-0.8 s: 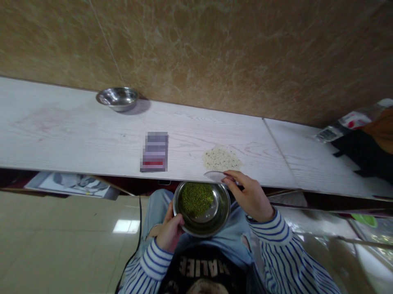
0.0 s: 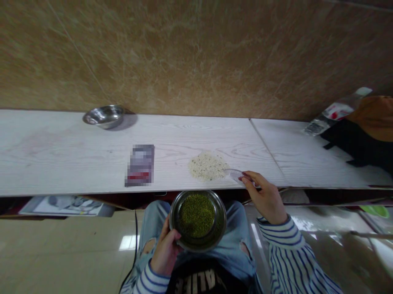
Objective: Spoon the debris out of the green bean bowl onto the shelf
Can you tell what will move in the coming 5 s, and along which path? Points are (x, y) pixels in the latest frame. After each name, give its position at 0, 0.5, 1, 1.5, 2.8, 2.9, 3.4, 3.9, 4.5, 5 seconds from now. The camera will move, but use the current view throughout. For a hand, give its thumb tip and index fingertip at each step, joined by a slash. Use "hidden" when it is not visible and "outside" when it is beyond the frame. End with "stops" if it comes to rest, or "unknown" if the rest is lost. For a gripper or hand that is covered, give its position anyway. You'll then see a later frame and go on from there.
steel bowl of green mung beans: (198, 220) (198, 217) (201, 216) (205, 214) (208, 217) (209, 217) stops
clear plastic spoon: (237, 174) (221, 179) (212, 171) (214, 161) (229, 155) (229, 157) (224, 159) (223, 161) (225, 164) (228, 169)
left hand: (181, 233)/(174, 211) (185, 232)/(172, 212) (186, 225)/(173, 209) (189, 222)/(180, 204) (190, 229)/(183, 210) (191, 230)/(184, 210) (194, 231)/(186, 210) (194, 228)/(185, 210) (195, 230)/(187, 210) (195, 231)/(186, 211)
right hand: (244, 179)/(241, 174) (228, 180)/(221, 177) (219, 170)/(212, 168) (221, 161)/(216, 159) (234, 160)/(230, 156) (233, 161)/(230, 157) (229, 163)/(226, 159) (228, 164)/(224, 160) (231, 167)/(226, 163) (233, 170)/(227, 167)

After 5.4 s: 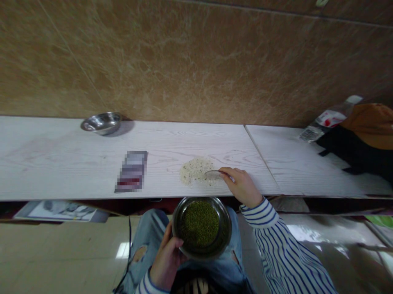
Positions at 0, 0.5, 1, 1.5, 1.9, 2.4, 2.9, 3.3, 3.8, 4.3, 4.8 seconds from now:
clear plastic spoon: (216, 173) (226, 173) (228, 176) (225, 178) (223, 180) (222, 183) (224, 187) stops
right hand: (222, 175)/(217, 172) (233, 175)/(228, 170) (234, 178)/(229, 173) (231, 181)/(226, 176) (229, 183)/(224, 177) (230, 185)/(225, 179) (232, 190)/(226, 185) (234, 188)/(229, 183) (231, 190)/(226, 185) (234, 188)/(229, 181) (233, 190)/(227, 185)

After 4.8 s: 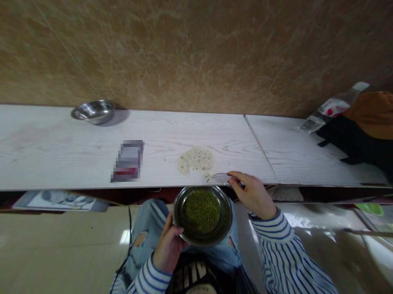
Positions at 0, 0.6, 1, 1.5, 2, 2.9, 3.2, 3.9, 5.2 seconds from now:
steel bowl of green mung beans: (203, 214) (201, 215) (201, 214) (201, 214) (201, 214) (190, 210) (193, 210) stops
clear plastic spoon: (223, 176) (221, 176) (220, 176) (218, 178) (219, 175) (213, 177) (208, 180) (213, 169) (221, 163)
left hand: (183, 228)/(179, 208) (182, 228)/(178, 209) (182, 228)/(178, 209) (181, 228)/(178, 209) (182, 228)/(178, 209) (173, 224)/(167, 203) (176, 222)/(169, 200) stops
right hand: (230, 179)/(225, 174) (228, 179)/(223, 174) (228, 179)/(223, 174) (224, 180)/(219, 174) (226, 178)/(220, 172) (221, 178)/(215, 173) (215, 184)/(209, 179) (220, 172)/(215, 167) (226, 167)/(222, 162)

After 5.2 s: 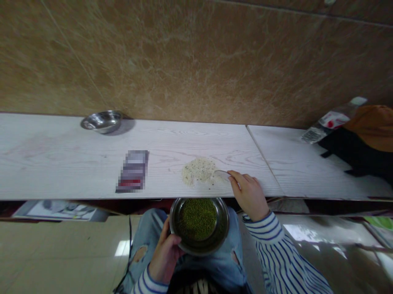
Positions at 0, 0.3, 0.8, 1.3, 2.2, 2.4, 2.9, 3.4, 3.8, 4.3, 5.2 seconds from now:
clear plastic spoon: (225, 175) (222, 181) (224, 186) (227, 189) (220, 191) (220, 191) (217, 191) (219, 190) (224, 181) (221, 183) (215, 186)
right hand: (231, 179)/(227, 173) (229, 184)/(224, 178) (232, 189)/(226, 183) (235, 193)/(229, 187) (228, 195)/(222, 189) (228, 195)/(222, 189) (225, 196)/(220, 190) (226, 195)/(221, 189) (231, 187)/(227, 180) (228, 187)/(224, 181) (223, 190)/(218, 183)

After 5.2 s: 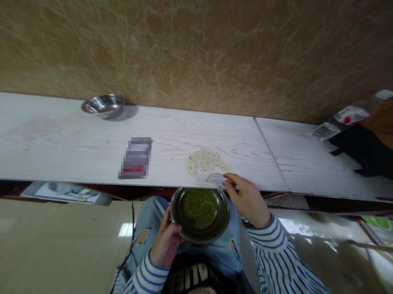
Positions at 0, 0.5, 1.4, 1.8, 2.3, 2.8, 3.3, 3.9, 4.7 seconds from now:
clear plastic spoon: (219, 178) (218, 182) (218, 180) (217, 181) (219, 174) (223, 170) (217, 172) (213, 172) (210, 177)
right hand: (228, 182)/(223, 175) (227, 186)/(222, 179) (227, 184)/(221, 178) (224, 185)/(219, 179) (225, 177)/(221, 171) (227, 174)/(224, 168) (222, 174)/(217, 169) (220, 174)/(214, 170) (218, 178)/(212, 175)

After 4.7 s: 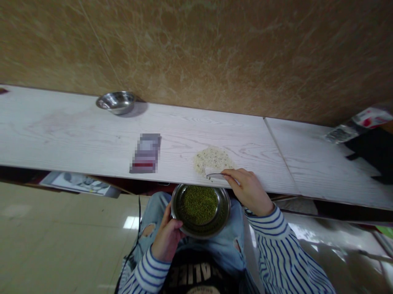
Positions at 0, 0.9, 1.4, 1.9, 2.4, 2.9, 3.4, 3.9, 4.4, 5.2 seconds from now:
clear plastic spoon: (218, 176) (218, 180) (217, 177) (217, 171) (225, 152) (218, 159) (216, 166) (222, 169) (226, 174) (225, 164)
right hand: (226, 176)/(220, 174) (225, 182)/(219, 179) (225, 183)/(220, 177) (224, 175)/(220, 169) (232, 157)/(229, 153) (224, 162)/(219, 158) (222, 168)/(218, 164) (228, 172)/(224, 168) (234, 177)/(229, 173) (231, 167)/(226, 163)

